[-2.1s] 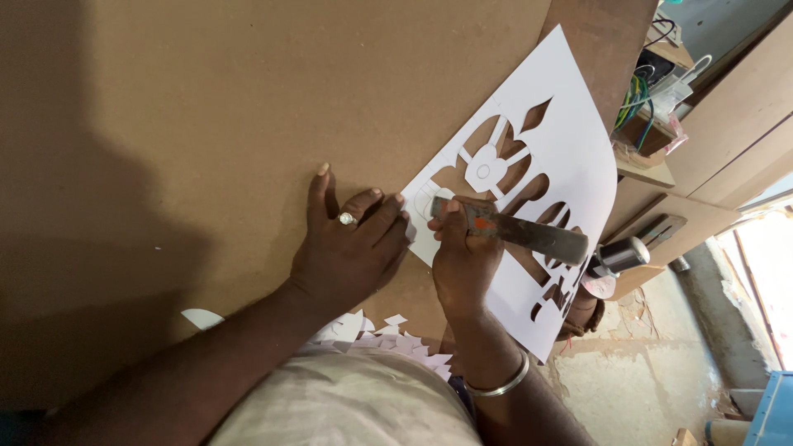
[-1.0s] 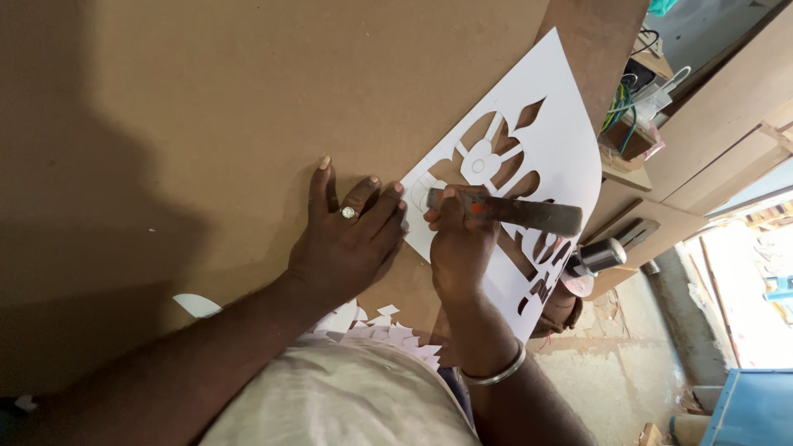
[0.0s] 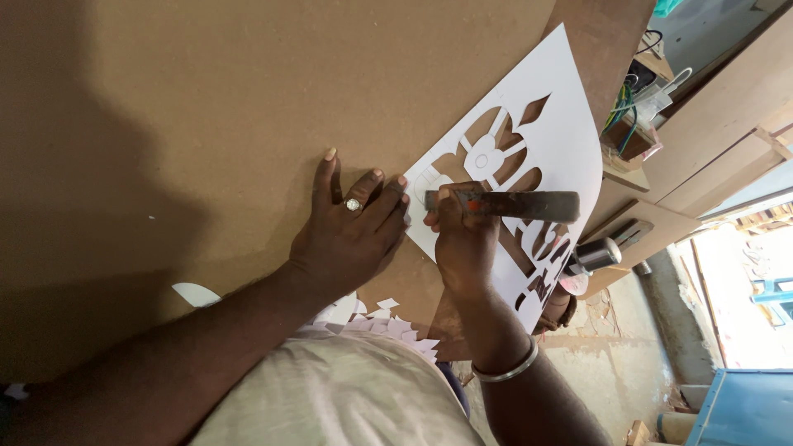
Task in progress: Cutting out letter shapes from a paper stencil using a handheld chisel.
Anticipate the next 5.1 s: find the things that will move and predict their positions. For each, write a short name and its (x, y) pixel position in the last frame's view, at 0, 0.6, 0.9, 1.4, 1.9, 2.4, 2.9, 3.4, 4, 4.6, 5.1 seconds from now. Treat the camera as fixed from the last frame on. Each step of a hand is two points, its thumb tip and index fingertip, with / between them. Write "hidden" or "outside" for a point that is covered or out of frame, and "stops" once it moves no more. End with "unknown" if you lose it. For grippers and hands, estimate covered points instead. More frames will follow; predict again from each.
flat metal chisel with orange mark: (503, 203) (502, 202) (500, 200) (496, 197) (492, 200) (519, 205) (503, 200) stops

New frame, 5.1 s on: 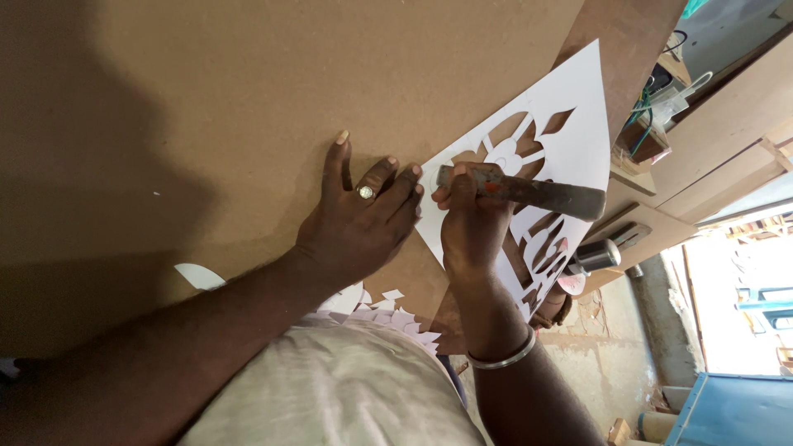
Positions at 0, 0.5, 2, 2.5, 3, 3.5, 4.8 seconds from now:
right hand: (462, 174)/(458, 174) (460, 178)/(456, 175) (449, 176)/(445, 179) stops

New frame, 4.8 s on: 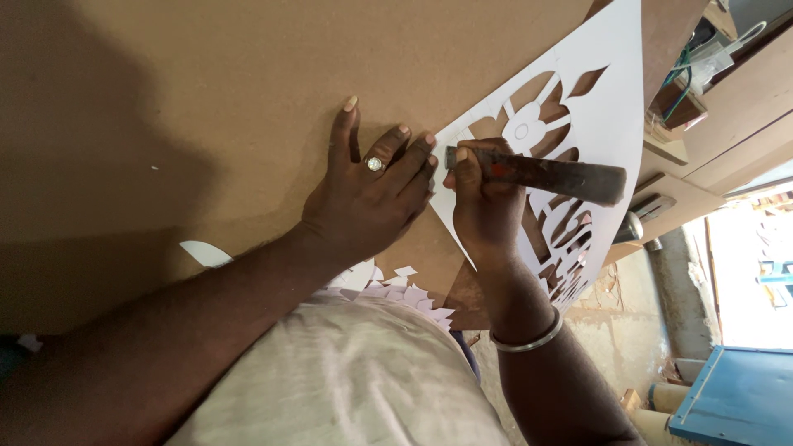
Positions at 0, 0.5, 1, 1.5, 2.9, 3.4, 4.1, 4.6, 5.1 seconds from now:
flat metal chisel with orange mark: (535, 172) (554, 183) (557, 171) (547, 159) (545, 161) (546, 147) (531, 151) (526, 151) (521, 155)
white paper stencil sheet: (556, 149) (557, 140) (561, 139) (560, 134) (556, 135) (559, 142) (544, 168) (540, 172) (538, 174)
left hand: (429, 188)/(424, 157) (429, 190)/(425, 153) (428, 195)/(427, 153) (429, 196)/(429, 153) (427, 195)/(428, 154) (428, 192)/(425, 153) (430, 205)/(422, 148) stops
right hand: (462, 153)/(460, 152) (487, 156)/(501, 138) (487, 149)/(485, 152) (471, 146)/(470, 150) (471, 145)/(469, 151) (469, 142)/(465, 152) (451, 155)/(448, 165) (450, 158)/(446, 163) (446, 163)/(446, 169)

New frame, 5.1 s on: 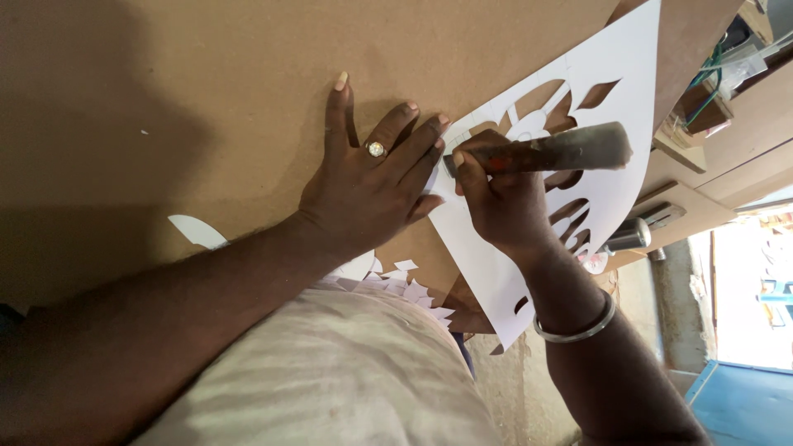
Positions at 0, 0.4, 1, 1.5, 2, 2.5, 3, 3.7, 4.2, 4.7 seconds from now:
flat metal chisel with orange mark: (538, 154) (529, 164) (525, 176) (546, 195) (554, 225) (564, 238) (572, 241) stops
white paper stencil sheet: (555, 175) (554, 173) (555, 167) (564, 168) (575, 168) (579, 188) stops
left hand: (437, 204)/(432, 141) (439, 204)/(431, 142) (438, 204)/(434, 141) (439, 201)/(437, 142) (451, 192)/(458, 141) (483, 178)/(495, 149) (483, 185)/(508, 153) (499, 202)/(506, 192) (495, 199)/(498, 176) (494, 195)/(484, 175)
right hand: (457, 157)/(457, 164) (459, 166)/(457, 168) (462, 183)/(461, 183) (478, 170)/(476, 167) (489, 179)/(489, 171) (519, 197)/(518, 180) (534, 206)/(531, 187) stops

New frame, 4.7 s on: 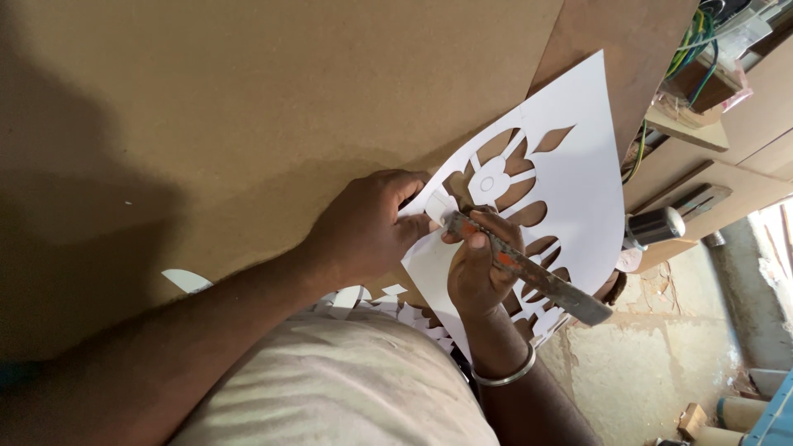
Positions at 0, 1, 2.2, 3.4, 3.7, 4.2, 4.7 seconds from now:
flat metal chisel with orange mark: (528, 269) (521, 270) stops
left hand: (435, 227)/(427, 205) (444, 222)/(422, 208) (414, 218)/(432, 196) (415, 219)/(431, 197) (416, 226)/(428, 196) (416, 225)/(428, 200) (437, 242)/(425, 189)
right hand: (481, 235)/(478, 214) (470, 235)/(468, 215) (469, 236)/(470, 215) (460, 233)/(459, 214) stops

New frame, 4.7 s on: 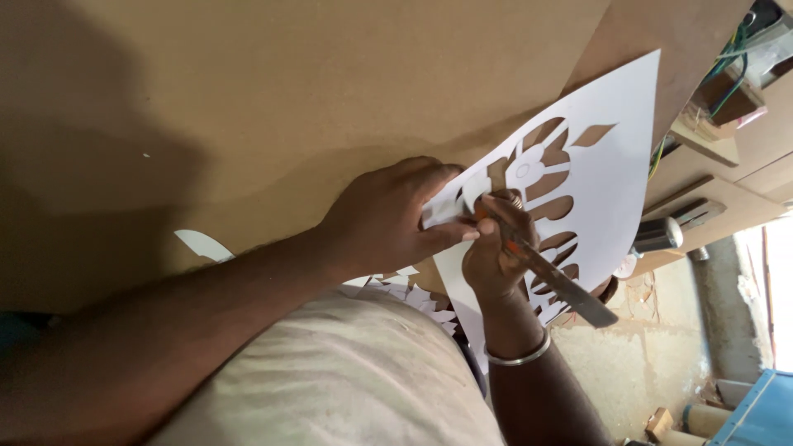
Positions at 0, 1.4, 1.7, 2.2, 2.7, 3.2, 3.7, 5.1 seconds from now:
flat metal chisel with orange mark: (543, 266) (558, 210) (562, 207) (560, 199) (556, 196) (555, 193) (554, 177) (551, 229)
white paper stencil sheet: (554, 208) (538, 224) (537, 226) (535, 227) (532, 227) (534, 226) (536, 224) (542, 216)
left hand: (471, 229)/(462, 175) (424, 206)/(435, 181) (423, 207)/(430, 183) (416, 210)/(425, 186) (418, 210)/(426, 184) (418, 208)/(425, 183) (420, 206)/(424, 183) (440, 190)/(440, 175)
right hand: (485, 220)/(487, 202) (505, 174)/(494, 175) (504, 173)/(495, 175) (499, 169)/(485, 176) (494, 174)/(480, 179) (488, 175)/(472, 186) (485, 173)/(472, 194) (497, 190)/(490, 185)

